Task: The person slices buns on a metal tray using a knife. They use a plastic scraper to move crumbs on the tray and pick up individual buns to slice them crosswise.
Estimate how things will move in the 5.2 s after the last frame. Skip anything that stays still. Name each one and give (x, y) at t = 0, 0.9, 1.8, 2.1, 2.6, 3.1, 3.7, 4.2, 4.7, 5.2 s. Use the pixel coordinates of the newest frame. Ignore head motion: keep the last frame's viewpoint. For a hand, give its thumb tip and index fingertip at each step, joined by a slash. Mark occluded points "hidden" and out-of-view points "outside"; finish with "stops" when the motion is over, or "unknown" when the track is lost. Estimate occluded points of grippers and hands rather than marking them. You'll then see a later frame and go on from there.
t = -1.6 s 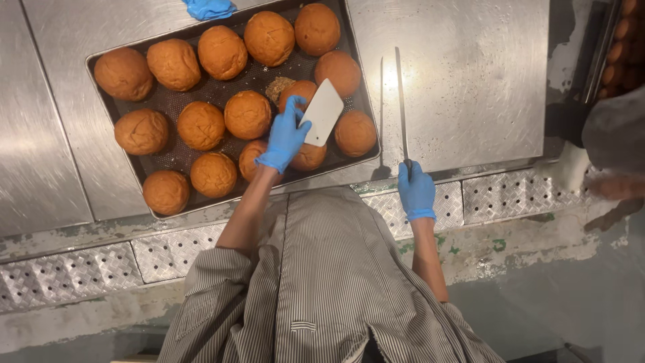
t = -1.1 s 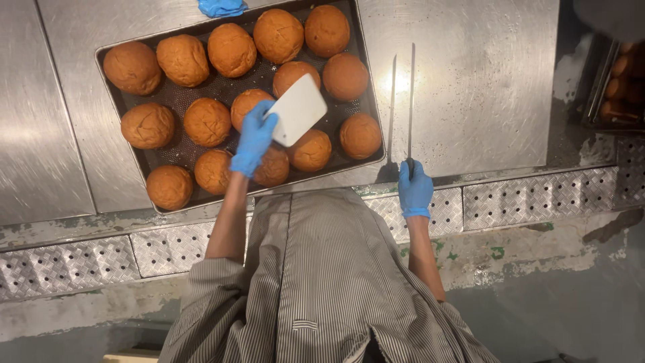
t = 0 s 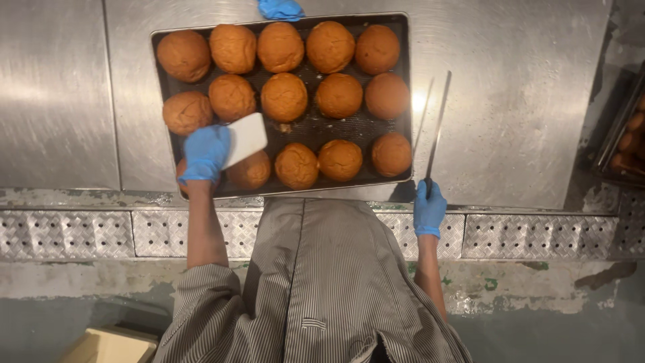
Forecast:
long bread knife: (438, 136) (431, 123) stops
white plastic scraper: (242, 140) (339, 152) (355, 135) (342, 122) (330, 152) (325, 137) (329, 159) (282, 156) (269, 149) (232, 158)
round brown bun: (391, 154) (385, 152) (377, 168) stops
round brown bun: (296, 165) (296, 165) (296, 165) (296, 165) (296, 165) (296, 170) (306, 179) (302, 162) stops
round brown bun: (249, 169) (249, 169) (249, 169) (249, 169) (249, 169) (249, 169) (249, 169) (255, 181) (264, 177) (250, 166)
round brown bun: (183, 173) (183, 173) (183, 173) (183, 173) (183, 173) (183, 173) (183, 173) (183, 173) (183, 173) (202, 183)
left hand: (226, 128)/(224, 137) (319, 153)/(320, 147) (341, 152)/(338, 148) (349, 192)/(323, 173) (346, 182)/(317, 171) (333, 187)/(295, 180) (341, 189)/(305, 184) (306, 198)/(262, 192) (283, 193)/(240, 199) (247, 195)/(199, 195)
right hand: (422, 181)/(423, 182) (391, 141)/(399, 129) (365, 134)/(365, 115) (362, 123)/(357, 114) (335, 147)/(337, 147) (334, 126)/(335, 127) (317, 157)/(322, 163) (283, 143)/(290, 146) (273, 135)/(280, 137) (231, 155)/(244, 157)

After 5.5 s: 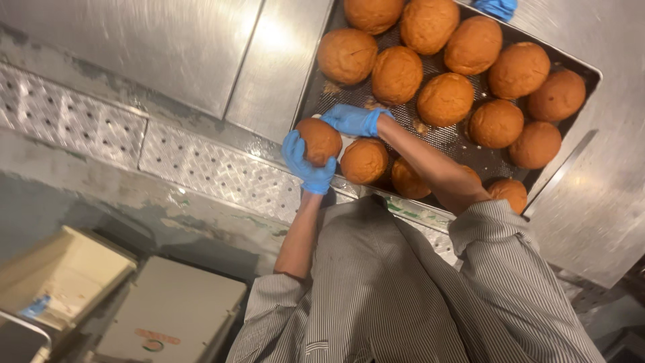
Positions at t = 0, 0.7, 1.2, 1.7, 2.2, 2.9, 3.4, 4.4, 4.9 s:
long bread knife: (550, 187) (550, 187) (550, 187) (550, 187) (550, 187) (554, 191) outside (596, 188) (549, 178)
white plastic scraper: (338, 134) (473, 146) (462, 161) (454, 164) (538, 172) (535, 222) stops
round brown bun: (506, 196) (506, 196) (503, 195) (501, 196) (497, 196) (524, 187) (555, 192) outside (622, 154)
round brown bun: (316, 142) (301, 125) stops
left hand: (334, 153)/(301, 137) (463, 231)/(465, 220) (514, 212)/(508, 195) (505, 205)/(505, 183) (481, 207)/(469, 175) (484, 146)/(498, 152) (512, 145)/(527, 146) (587, 111)/(622, 97) (557, 95)/(583, 87)
right hand: (325, 123)/(320, 130) (481, 146)/(479, 138) (462, 150)/(456, 142) (458, 160)/(449, 158) (548, 171)/(538, 166) (492, 215)/(503, 216) (542, 234)/(540, 232) (499, 262)/(508, 248) (478, 247)/(484, 237)

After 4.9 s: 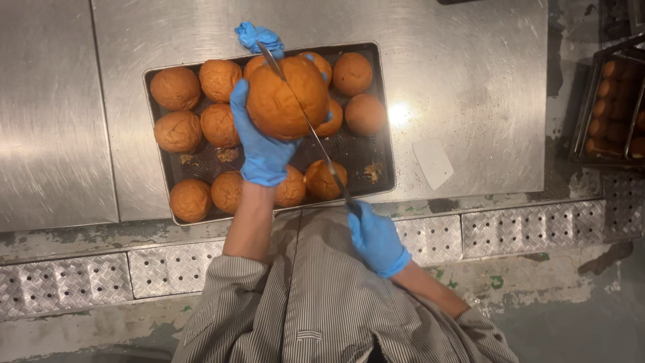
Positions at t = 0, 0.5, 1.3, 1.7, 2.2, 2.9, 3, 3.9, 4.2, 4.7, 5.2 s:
long bread knife: (314, 134) (319, 139) (343, 106) (323, 117) (311, 119) (307, 143) (302, 150) (324, 110) (318, 130) (309, 133) (313, 129)
round brown bun: (287, 98) (300, 102) (320, 103) (305, 95) (299, 96) (280, 92) (241, 81) (301, 104) (283, 92) (282, 96) (298, 98)
left hand: (241, 87)/(281, 68) (251, 86)/(296, 62) (277, 97)/(300, 72) (253, 88)/(296, 73) (251, 91)/(282, 75) (230, 83)/(266, 63) (193, 84)/(224, 59) (254, 100)/(284, 76) (227, 92)/(268, 68) (229, 95)/(265, 72) (241, 96)/(279, 73)
right hand: (350, 212)/(353, 202) (345, 197)/(349, 189) (351, 190)/(350, 175) (350, 209)/(352, 199) (339, 205)/(342, 194) (345, 210)/(348, 205) (364, 222)/(367, 214) (344, 201)/(343, 189) (344, 216)/(347, 206) (339, 218)/(341, 209) (337, 211)/(340, 204)

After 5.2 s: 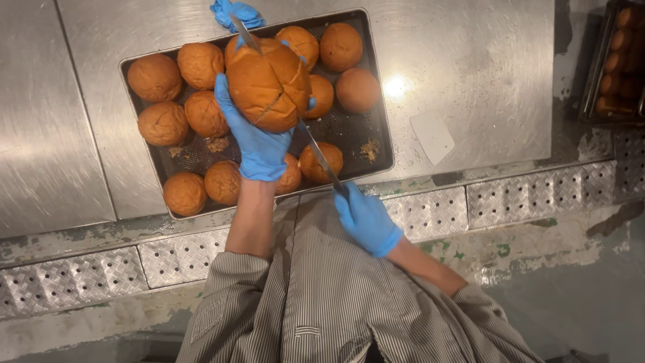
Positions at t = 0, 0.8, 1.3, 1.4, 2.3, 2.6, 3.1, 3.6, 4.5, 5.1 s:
long bread knife: (295, 116) (346, 160) (413, 135) (418, 132) (382, 111) (341, 105) (328, 125) (314, 132) (340, 97) (308, 132)
round brown bun: (268, 86) (279, 65) (373, 157) stops
round brown bun: (321, 162) (321, 162) (321, 162) (321, 162) (301, 127) (331, 115) (303, 98) (291, 106) (286, 94) (260, 94)
left hand: (219, 86)/(259, 56) (227, 65)/(252, 45) (381, 149)/(369, 138) (374, 148)/(362, 132) (264, 112)/(299, 109) (290, 101)/(323, 85) (255, 95)/(285, 71) (243, 101)/(274, 72) (225, 103)/(259, 72) (216, 91)/(248, 59)
right hand: (337, 197)/(340, 189) (410, 230)/(406, 217) (437, 209)/(429, 206) (439, 208)/(432, 204) (402, 192)/(399, 183) (368, 193)/(369, 180) (366, 207)/(366, 199) (350, 202)/(353, 195) (366, 193)/(366, 180) (353, 214)/(354, 202)

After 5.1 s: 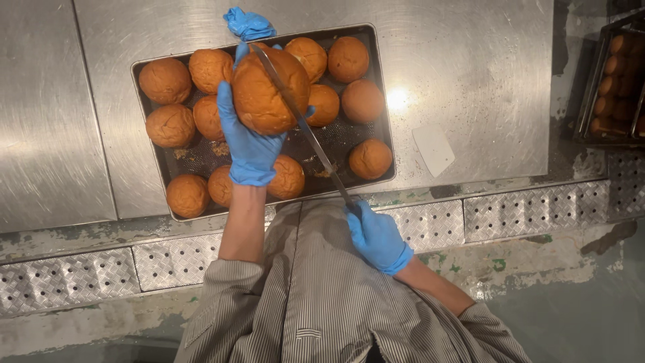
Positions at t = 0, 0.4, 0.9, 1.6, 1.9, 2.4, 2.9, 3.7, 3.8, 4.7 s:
long bread knife: (308, 134) (297, 102) (289, 95) (342, 100) (326, 101) (327, 96) (320, 90) (306, 145) (312, 159) (531, 233)
round brown bun: (270, 91) (287, 101) (296, 99) (286, 89) (304, 94) (314, 103) (315, 103) (262, 84) (234, 78) (345, 179)
left hand: (223, 88)/(255, 60) (239, 91)/(270, 64) (250, 89)/(277, 63) (234, 86)/(270, 65) (258, 88)/(287, 61) (267, 95)/(298, 71) (265, 93)/(296, 75) (211, 79)/(244, 59) (183, 83)/(214, 61) (296, 169)/(278, 158)
right hand: (350, 216)/(351, 205) (336, 189)/(338, 180) (329, 173)/(334, 161) (359, 190)/(357, 181) (348, 191)/(349, 178) (348, 190)/(357, 170) (345, 180)/(345, 167) (351, 206)/(358, 201) (375, 225)/(378, 217) (458, 209)/(451, 195)

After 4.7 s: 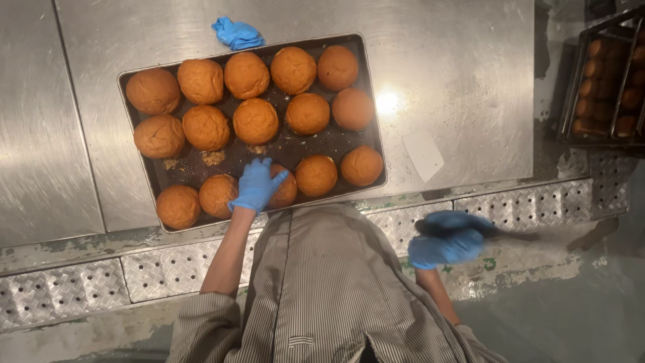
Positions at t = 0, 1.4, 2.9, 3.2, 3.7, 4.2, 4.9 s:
long bread knife: (514, 236) (311, 134) (460, 243) (397, 114) (325, 109) (305, 99) (280, 119)
round brown bun: (277, 186) (265, 91) (115, 84) (241, 103) (261, 123) (259, 119) (224, 104)
left hand: (285, 173)/(267, 161) (222, 91)/(264, 67) (91, 111)/(134, 55) (186, 104)/(236, 78) (222, 104)/(269, 77) (218, 99)/(265, 70) (192, 91)/(239, 71)
right hand: (444, 213)/(437, 199) (347, 218)/(351, 204) (413, 223)/(409, 209) (362, 202)/(366, 197) (329, 210)/(329, 202) (322, 205)/(324, 201) (315, 207)/(322, 198)

